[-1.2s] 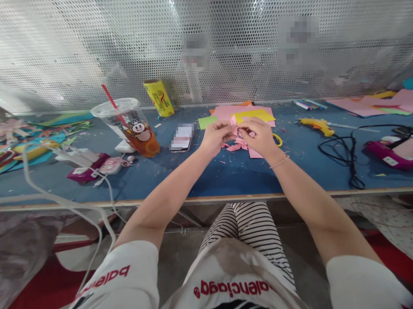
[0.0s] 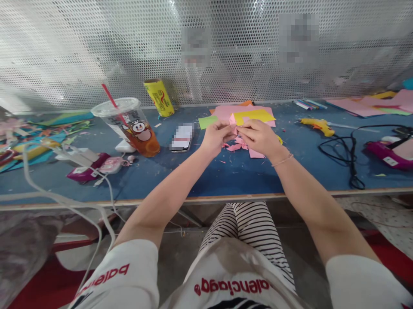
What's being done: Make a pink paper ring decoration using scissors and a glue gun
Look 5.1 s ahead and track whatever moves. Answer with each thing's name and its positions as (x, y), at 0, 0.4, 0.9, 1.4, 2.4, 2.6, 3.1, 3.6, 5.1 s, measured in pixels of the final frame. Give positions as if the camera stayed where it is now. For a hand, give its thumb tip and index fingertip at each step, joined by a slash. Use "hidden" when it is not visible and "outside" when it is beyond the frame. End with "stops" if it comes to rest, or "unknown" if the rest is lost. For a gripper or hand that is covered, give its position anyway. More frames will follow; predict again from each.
folded pink paper decoration: (232, 123) (231, 122) (234, 124) (235, 129) (242, 140) (242, 139) (246, 129) (238, 123) (236, 127)
left hand: (236, 125)/(233, 127) (234, 125)/(231, 127) (237, 128)/(231, 129) (238, 131)/(237, 130) (211, 141)/(215, 140) (211, 141)/(213, 139) (215, 134)/(222, 127) (233, 131)/(235, 120) (236, 130)/(234, 128)
right hand: (242, 134)/(236, 135) (241, 137)/(234, 134) (238, 130)/(242, 135) (239, 133)/(244, 138) (246, 138)/(252, 144) (246, 136)/(252, 142) (242, 135)/(242, 138) (239, 133)/(235, 134) (240, 127)/(240, 124)

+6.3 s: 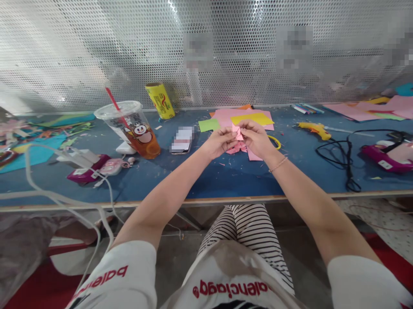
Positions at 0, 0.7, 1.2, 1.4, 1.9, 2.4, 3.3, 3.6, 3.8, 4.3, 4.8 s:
folded pink paper decoration: (237, 132) (235, 132) (235, 131) (235, 131) (235, 130) (234, 129) (233, 127) stops
left hand: (236, 134)/(238, 132) (238, 134)/(235, 132) (238, 133)/(232, 132) (237, 132)/(231, 133) (238, 133)/(234, 133) (239, 134)/(236, 134) (236, 132)/(233, 134) (235, 132)/(230, 134) (234, 130)/(229, 133) (236, 130)/(231, 134) (238, 131)/(235, 133)
right hand: (240, 130)/(239, 128) (240, 138)/(238, 130) (238, 137)/(240, 128) (238, 136)/(239, 131) (239, 135)/(241, 133) (241, 134)/(241, 133) (240, 135)/(236, 137) (241, 137)/(234, 136) (241, 138)/(233, 138) (241, 132)/(242, 136) (242, 132)/(242, 131)

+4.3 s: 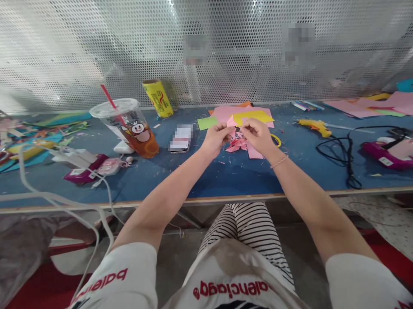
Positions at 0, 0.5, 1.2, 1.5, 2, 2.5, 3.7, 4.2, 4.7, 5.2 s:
left hand: (236, 128)/(231, 132) (238, 129)/(235, 131) (236, 131)/(236, 131) (238, 131)/(237, 132) (241, 131)/(237, 132) (240, 131)/(239, 131) stops

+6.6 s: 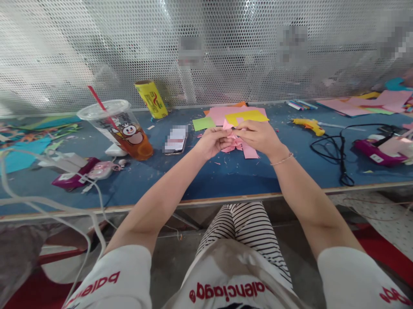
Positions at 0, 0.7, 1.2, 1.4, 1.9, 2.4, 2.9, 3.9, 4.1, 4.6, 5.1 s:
left hand: (231, 131)/(232, 133) (234, 131)/(231, 134) (235, 134)/(235, 136) (235, 135)/(236, 136) (236, 134)/(236, 138) (236, 133)/(235, 134) (231, 133)/(233, 128) stops
right hand: (239, 135)/(233, 136) (238, 132)/(239, 137) (235, 136)/(242, 140) (238, 134)/(244, 139) (236, 133)/(243, 139) (235, 133)/(239, 141) (236, 127)/(236, 128) (234, 129)/(236, 123) (235, 129)/(236, 124) (233, 132)/(236, 129) (236, 131)/(235, 130)

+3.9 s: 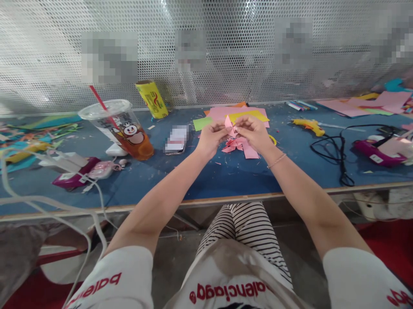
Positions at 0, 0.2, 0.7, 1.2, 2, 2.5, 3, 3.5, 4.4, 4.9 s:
left hand: (232, 129)/(229, 125) (232, 129)/(229, 125) (233, 130)/(230, 126) (233, 129)/(231, 128) (232, 130)/(228, 128) (231, 130)/(227, 128) (230, 129)/(226, 129) (231, 128)/(227, 129) (232, 132)/(228, 131) (234, 133)/(231, 133)
right hand: (235, 129)/(237, 123) (236, 129)/(237, 124) (234, 132)/(237, 129) (237, 131)/(236, 131) (237, 131)/(236, 134) (238, 130)/(236, 130) (239, 132)/(232, 132) (239, 137)/(230, 135) (230, 133)/(239, 140) (233, 134)/(244, 141)

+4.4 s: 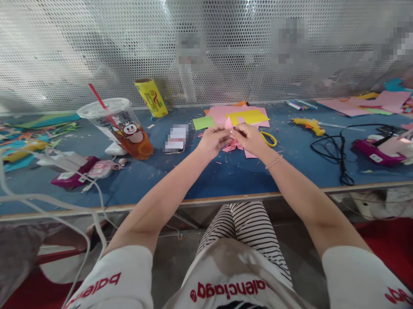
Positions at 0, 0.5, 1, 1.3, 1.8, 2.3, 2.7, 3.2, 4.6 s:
folded pink paper decoration: (229, 125) (232, 128) (234, 130) (240, 142) (235, 144) (235, 144) (235, 144) (224, 129) (226, 129)
left hand: (232, 131)/(228, 130) (235, 132)/(231, 132) (227, 126)/(228, 127) (201, 120)/(203, 116) (190, 116)/(192, 114) (191, 116)/(193, 114) (193, 120)/(195, 118) (217, 134)/(221, 130) (226, 131)/(224, 131)
right hand: (231, 132)/(240, 139) (233, 133)/(244, 140) (234, 127)/(241, 137) (240, 139)/(244, 144) unknown

